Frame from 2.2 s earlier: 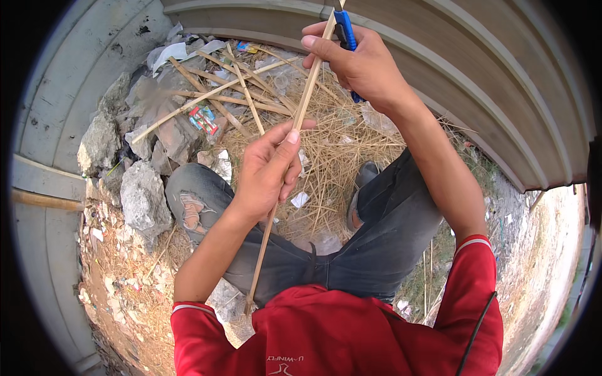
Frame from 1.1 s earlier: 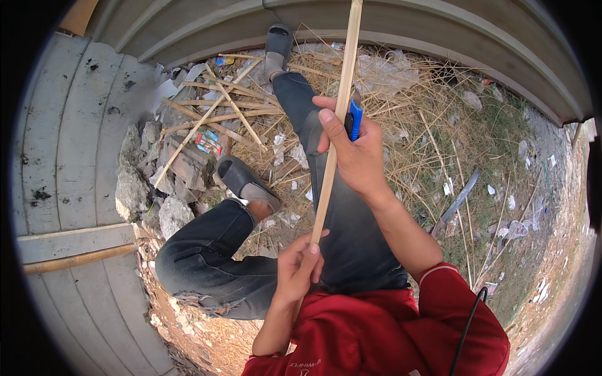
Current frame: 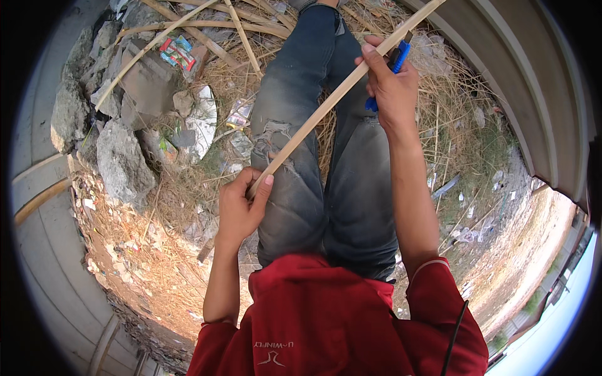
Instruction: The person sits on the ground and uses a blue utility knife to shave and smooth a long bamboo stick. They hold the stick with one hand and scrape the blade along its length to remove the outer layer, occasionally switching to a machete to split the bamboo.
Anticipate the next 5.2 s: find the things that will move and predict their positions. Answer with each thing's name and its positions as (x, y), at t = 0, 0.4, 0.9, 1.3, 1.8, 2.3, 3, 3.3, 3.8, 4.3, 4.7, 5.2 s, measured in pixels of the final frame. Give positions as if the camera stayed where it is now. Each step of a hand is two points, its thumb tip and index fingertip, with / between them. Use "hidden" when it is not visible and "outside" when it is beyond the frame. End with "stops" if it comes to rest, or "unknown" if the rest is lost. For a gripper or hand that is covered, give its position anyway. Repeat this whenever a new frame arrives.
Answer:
long flat bamboo stick: (296, 139) (306, 183) (293, 169) (287, 175) (301, 176) (312, 152) (242, 137) (291, 175) (299, 173) (288, 174) (287, 190) (284, 197)
blue utility knife: (393, 66) (432, 70) (308, 209) (293, 213) (380, 126) (299, 340) (378, 253) (376, 174) (329, 177) (299, 209) (361, 145) (372, 111)
left hand: (269, 178)/(264, 181) (286, 212)/(280, 210) (278, 191)/(276, 192) (277, 194)/(278, 192) (255, 246)/(255, 241) (300, 173)/(310, 160) (236, 146)/(227, 116) (280, 205)/(278, 186) (296, 190)/(296, 174) (286, 188)/(288, 181) (279, 213)/(275, 201) (275, 226)/(275, 212)
right hand: (366, 48)/(365, 42) (412, 42)/(408, 42) (301, 186)/(316, 190) (286, 197)/(304, 192) (373, 99)/(380, 108) (317, 168)/(315, 147) (358, 145)/(335, 124) (354, 131)/(340, 107) (299, 148)/(304, 147) (295, 190)/(309, 183) (339, 127)/(351, 126) (350, 97)/(364, 100)

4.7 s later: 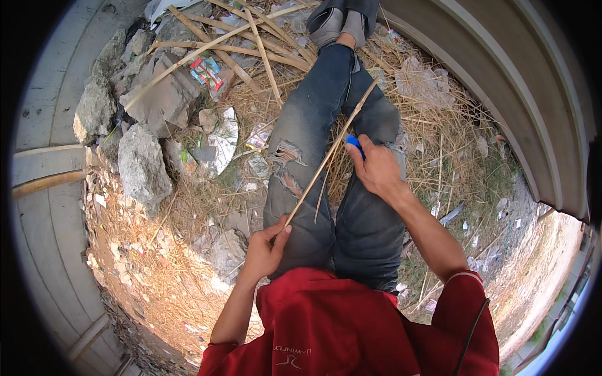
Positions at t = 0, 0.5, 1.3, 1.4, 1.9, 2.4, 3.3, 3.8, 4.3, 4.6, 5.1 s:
long flat bamboo stick: (296, 208) (293, 214) (286, 200) (286, 201) (286, 201) (289, 195) (334, 144) (384, 101) (419, 96) (440, 95) (453, 108)
blue utility knife: (357, 147) (365, 126) (361, 146) (365, 135) (367, 106) (430, 119) (429, 189) (397, 210) (393, 205) stops
dark-bladed machete: (444, 220) (444, 220) (444, 220) (444, 220) (444, 220) (444, 220) (444, 220) (444, 220) (460, 241) (492, 251) (544, 226)
thin bamboo sliver: (324, 186) hidden hidden hidden (324, 58) (439, 75) hidden hidden hidden hidden hidden
left hand: (287, 227)/(285, 218) (283, 239)/(283, 227) (266, 234)/(276, 229) (267, 232)/(277, 229) (267, 229)/(276, 225) (268, 224)/(278, 222) (360, 149)/(346, 115) (434, 134)/(427, 129) (432, 120)/(429, 117) (448, 116)/(442, 111) (455, 123)/(452, 117)
right hand: (346, 152)/(358, 152) (357, 126)/(370, 130) (344, 150)/(355, 152) (345, 147)/(357, 141) (343, 109)/(344, 110) (427, 98)/(421, 96) (447, 169)/(435, 166) (411, 194)/(396, 196) (397, 243)/(410, 244) (429, 227)/(417, 230) (459, 235)/(444, 222)

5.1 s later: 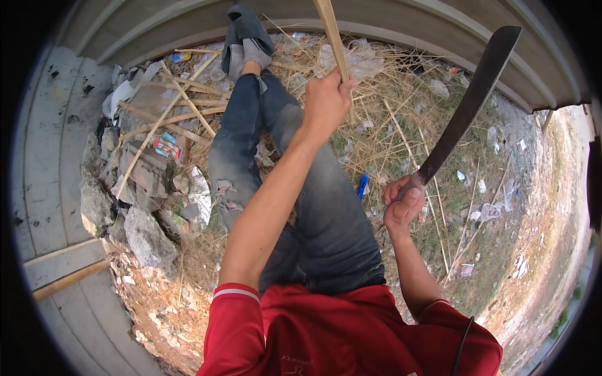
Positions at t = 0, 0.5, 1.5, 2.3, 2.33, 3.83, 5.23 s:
long flat bamboo stick: (342, 70) (320, 74) (322, 77) (339, 81) (316, 80) (317, 74) (299, 80)
dark-bladed machete: (459, 122) (466, 109) (438, 107) (383, 157) (397, 151) (373, 163) (434, 121)
left hand: (353, 82)/(349, 79) (335, 87)/(334, 85) (336, 94)/(337, 92) (343, 107)/(348, 107) (342, 109)/(348, 109) (337, 92)/(331, 92) (335, 95)/(334, 97)
right hand: (418, 191)/(401, 184) (440, 167)/(414, 174) (421, 169)/(402, 181) (381, 184)/(376, 200) (391, 178)/(384, 195) (379, 189)/(371, 202) (393, 180)/(384, 189)

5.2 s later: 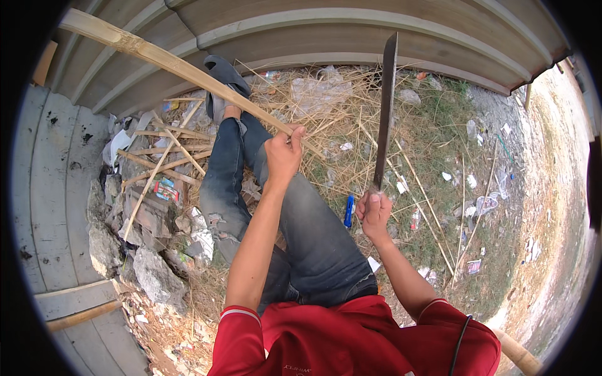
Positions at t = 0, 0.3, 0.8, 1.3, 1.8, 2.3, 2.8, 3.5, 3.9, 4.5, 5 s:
long flat bamboo stick: (268, 118) (256, 131) (212, 116) (267, 84) (261, 75) (264, 73) (269, 75) (253, 86) (242, 90) (232, 106) (277, 91)
dark-bladed machete: (384, 132) (343, 189) (346, 184) (348, 160) (446, 77) (355, 133) (343, 184) (346, 185) (415, 138) (382, 127) (341, 182)
left hand: (301, 127)/(301, 129) (287, 127)/(288, 123) (216, 115)/(241, 107) (276, 84)/(286, 89) (263, 72)/(282, 86) (266, 69)/(282, 82) (270, 69)/(286, 81) (255, 75)/(272, 85) (242, 83)/(260, 91) (228, 103)/(259, 112) (280, 86)/(297, 101)
right hand: (370, 194)/(363, 204) (356, 218)/(359, 234) (359, 209)/(361, 226) (358, 199)/(357, 219) (407, 158)/(384, 167) (374, 158)/(364, 181) (357, 201)/(357, 219) (359, 202)/(360, 220) (382, 192)/(368, 203) (391, 170)/(378, 191) (358, 205)/(358, 221)

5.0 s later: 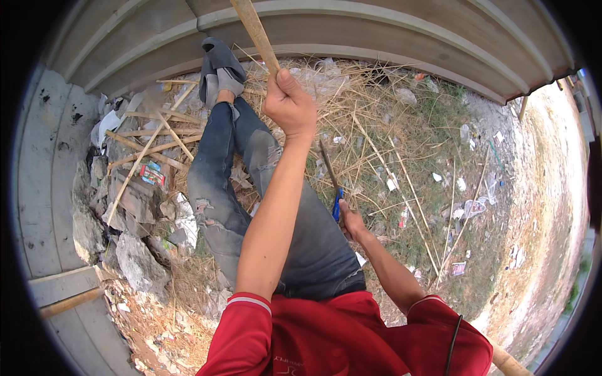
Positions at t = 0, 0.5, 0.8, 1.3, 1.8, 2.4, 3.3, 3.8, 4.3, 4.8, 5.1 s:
long flat bamboo stick: (277, 75) (220, 100) (221, 87) (228, 83) (249, 75) (250, 64) (237, 73) (180, 108) (57, 164) (90, 184) (124, 188)
dark-bladed machete: (331, 175) (400, 98) (384, 104) (328, 158) (323, 162) (327, 156) (395, 125) (338, 135) (339, 128) (303, 134) (240, 186)
left hand: (281, 71)/(296, 88) (211, 96)/(239, 106) (214, 86)/(243, 98) (220, 81)/(245, 99) (243, 74)/(261, 93) (247, 67)/(266, 84) (230, 66)/(252, 87) (160, 99)/(198, 114) unknown
right hand: (347, 199)/(346, 216) (393, 158)/(373, 175) (389, 157)/(368, 178) (341, 176)/(344, 196) (342, 184)/(345, 202) (344, 183)/(344, 202) (378, 171)/(361, 185) (349, 173)/(342, 195) (352, 170)/(342, 191) (320, 186)/(320, 207) (265, 219)/(273, 233)

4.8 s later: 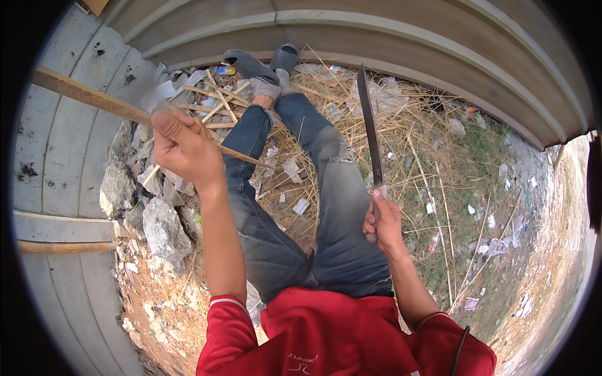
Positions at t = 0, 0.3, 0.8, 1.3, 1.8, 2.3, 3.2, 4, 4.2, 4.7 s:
long flat bamboo stick: (169, 125) (189, 146) (171, 153) (172, 148) (159, 187) (154, 210) (158, 192) (163, 191) (140, 212) (159, 190)
dark-bladed machete: (373, 141) (303, 174) (280, 163) (280, 175) (286, 149) (281, 142) (288, 147) (286, 198) (293, 170) (283, 192)
left hand: (156, 115)/(191, 127) (187, 139)/(209, 145) (164, 145)/(187, 151) (167, 142)/(189, 147) (148, 190)/(171, 183) (141, 218)/(160, 206) (143, 196)/(165, 190) (149, 191)/(170, 192) (122, 214)/(146, 208) (147, 190)/(170, 188)
right hand: (378, 191)/(373, 211) (319, 211)/(322, 226) (293, 210)/(296, 217) (292, 218)/(296, 223) (293, 207)/(297, 214) (293, 205)/(297, 212) (297, 207)/(297, 210) (302, 235)/(304, 239) (304, 219)/(306, 223) (299, 231)/(302, 233)

